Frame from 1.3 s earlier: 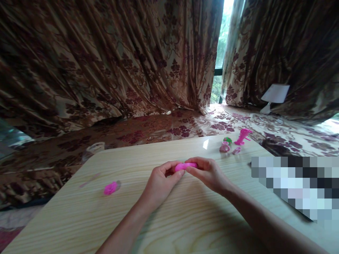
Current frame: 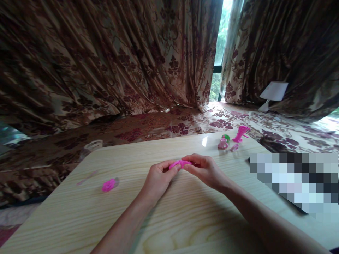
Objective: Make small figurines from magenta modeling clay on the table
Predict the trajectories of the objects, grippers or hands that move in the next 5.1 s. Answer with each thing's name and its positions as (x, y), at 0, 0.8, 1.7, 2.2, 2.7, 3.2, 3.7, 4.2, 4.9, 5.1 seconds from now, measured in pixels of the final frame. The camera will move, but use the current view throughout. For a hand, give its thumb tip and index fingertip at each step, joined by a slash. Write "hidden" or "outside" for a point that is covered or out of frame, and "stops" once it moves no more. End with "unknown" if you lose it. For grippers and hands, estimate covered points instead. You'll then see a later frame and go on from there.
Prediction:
large piece of magenta clay: (180, 164) (179, 166) (182, 167) (182, 168) (184, 168) (181, 165) (183, 167) (185, 168) (162, 159) (173, 164)
left hand: (180, 166)/(183, 162) (183, 168)/(185, 169) (184, 170)/(186, 174) (183, 173)/(184, 170) (185, 172)/(186, 171) (181, 167)/(182, 165) (184, 169)/(185, 174) (181, 165)/(182, 179) (167, 157)/(167, 156) (175, 162)/(176, 162)
right hand: (185, 166)/(181, 164) (186, 165)/(185, 170) (187, 168)/(185, 171) (186, 171)/(183, 170) (187, 168)/(186, 172) (187, 168)/(189, 174) (187, 168)/(186, 171) (185, 171)/(180, 167) (184, 175)/(184, 179) (185, 173)/(181, 168)

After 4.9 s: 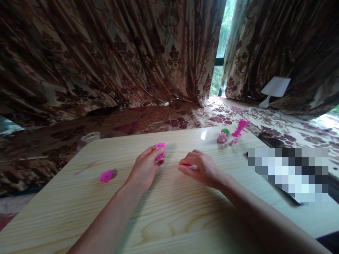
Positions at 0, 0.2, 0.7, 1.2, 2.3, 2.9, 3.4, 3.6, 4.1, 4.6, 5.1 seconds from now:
large piece of magenta clay: (160, 151) (171, 156) (181, 159) (186, 162) (184, 155) (184, 155) (181, 158) (179, 159) (182, 158) (183, 163) (178, 158)
small magenta clay lump: (107, 176) (107, 176) (107, 176) (107, 176) (107, 176) (107, 176) (107, 176) (107, 176) (107, 176) (107, 176) (118, 171)
left hand: (165, 149)/(165, 148) (173, 154)/(174, 154) (178, 156)/(181, 159) (180, 157)/(184, 162) (177, 158)/(179, 168) (180, 161)/(182, 157) (179, 163)/(182, 154) (185, 163)/(185, 156) (178, 156)/(181, 162) (177, 160)/(179, 167) (125, 172)/(128, 171)
right hand: (183, 167)/(182, 170) (183, 165)/(179, 160) (182, 163)/(179, 156) (182, 165)/(179, 163) (191, 160)/(183, 148) (190, 159)/(184, 151) (187, 159)/(183, 158) (187, 158)/(182, 158) (185, 160)/(181, 162) (188, 162)/(184, 164) (187, 157)/(183, 152)

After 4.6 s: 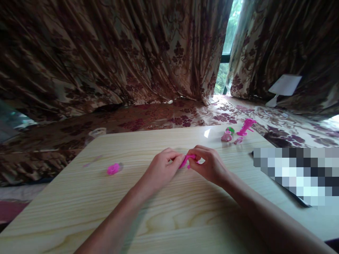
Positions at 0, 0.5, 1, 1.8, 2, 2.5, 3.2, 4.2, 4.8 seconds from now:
large piece of magenta clay: (187, 159) (182, 154) (185, 156) (185, 158) (185, 155) (184, 157) (188, 160) (186, 161) (192, 163)
small magenta clay lump: (113, 169) (124, 164) (168, 154) (181, 157) (182, 157) (179, 163) hidden hidden (174, 161)
left hand: (181, 156)/(184, 163) (131, 165)/(134, 164) (170, 150)/(172, 159) (182, 156)/(185, 161) (183, 155)/(184, 163) (183, 154)/(187, 162) (184, 156)/(185, 165) (184, 156)/(186, 166) (166, 159)/(166, 162)
right hand: (193, 159)/(188, 160) (191, 153)/(187, 149) (194, 152)/(192, 157) (188, 156)/(187, 163) (188, 154)/(184, 153) (187, 154)/(185, 157) (187, 158)/(183, 159) (189, 159)/(187, 166) (189, 160)/(190, 165)

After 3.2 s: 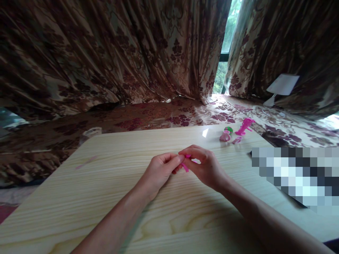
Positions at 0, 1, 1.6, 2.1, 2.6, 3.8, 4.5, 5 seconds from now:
large piece of magenta clay: (185, 162) (183, 163) (190, 165) (187, 161) (187, 163) (190, 162) (179, 170) (183, 174)
small magenta clay lump: hidden hidden (171, 162) (175, 160) (177, 157) (171, 161) (173, 153) (172, 156)
left hand: (182, 157)/(182, 167) (181, 157)/(183, 168) (163, 160)/(163, 164) (173, 162)/(177, 162) (177, 158)/(180, 158) (173, 157)/(177, 162) (178, 156)/(180, 156) (183, 163)/(184, 171)
right hand: (185, 160)/(180, 160) (187, 160)/(184, 167) (187, 162)/(188, 167) (185, 161)/(181, 154) (184, 157)/(181, 156) (189, 154)/(190, 156) (183, 163)/(179, 163) (186, 161)/(182, 163)

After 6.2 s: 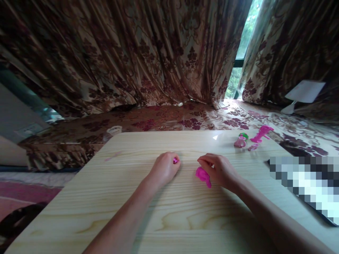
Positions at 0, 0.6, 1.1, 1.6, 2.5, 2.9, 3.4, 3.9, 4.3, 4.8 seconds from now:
large piece of magenta clay: (203, 176) (203, 176) (203, 176) (203, 176) (203, 174) (203, 158) (198, 162) (197, 159) (198, 164) (198, 162)
small magenta clay lump: (175, 161) (194, 161) (193, 161) (181, 157) (109, 157) stops
left hand: (179, 163)/(180, 166) (195, 161)/(197, 163) (196, 160)/(200, 156) (183, 153)/(186, 150) (118, 140)/(119, 142) (199, 156)/(203, 164) (198, 155)/(200, 163) (196, 156)/(197, 166) (195, 157)/(205, 166) (200, 159)/(203, 164)
right hand: (203, 162)/(201, 168) (198, 165)/(193, 159) (205, 157)/(201, 158) (206, 159)/(198, 151) (206, 177)/(202, 172) (203, 166)/(200, 159) (200, 163)/(199, 168) (202, 161)/(197, 162) (202, 168)/(196, 159) (203, 162)/(198, 155)

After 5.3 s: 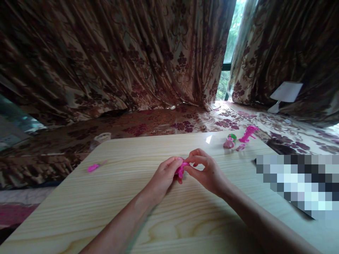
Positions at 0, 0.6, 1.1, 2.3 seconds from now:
large piece of magenta clay: (181, 169) (181, 167) (184, 165) (188, 164)
left hand: (183, 160)/(186, 168) (182, 159)/(186, 159) (182, 159)/(190, 159) (182, 161)/(191, 167)
right hand: (187, 167)/(184, 166) (185, 168)/(181, 163) (183, 171)/(181, 159) (190, 165)/(185, 161)

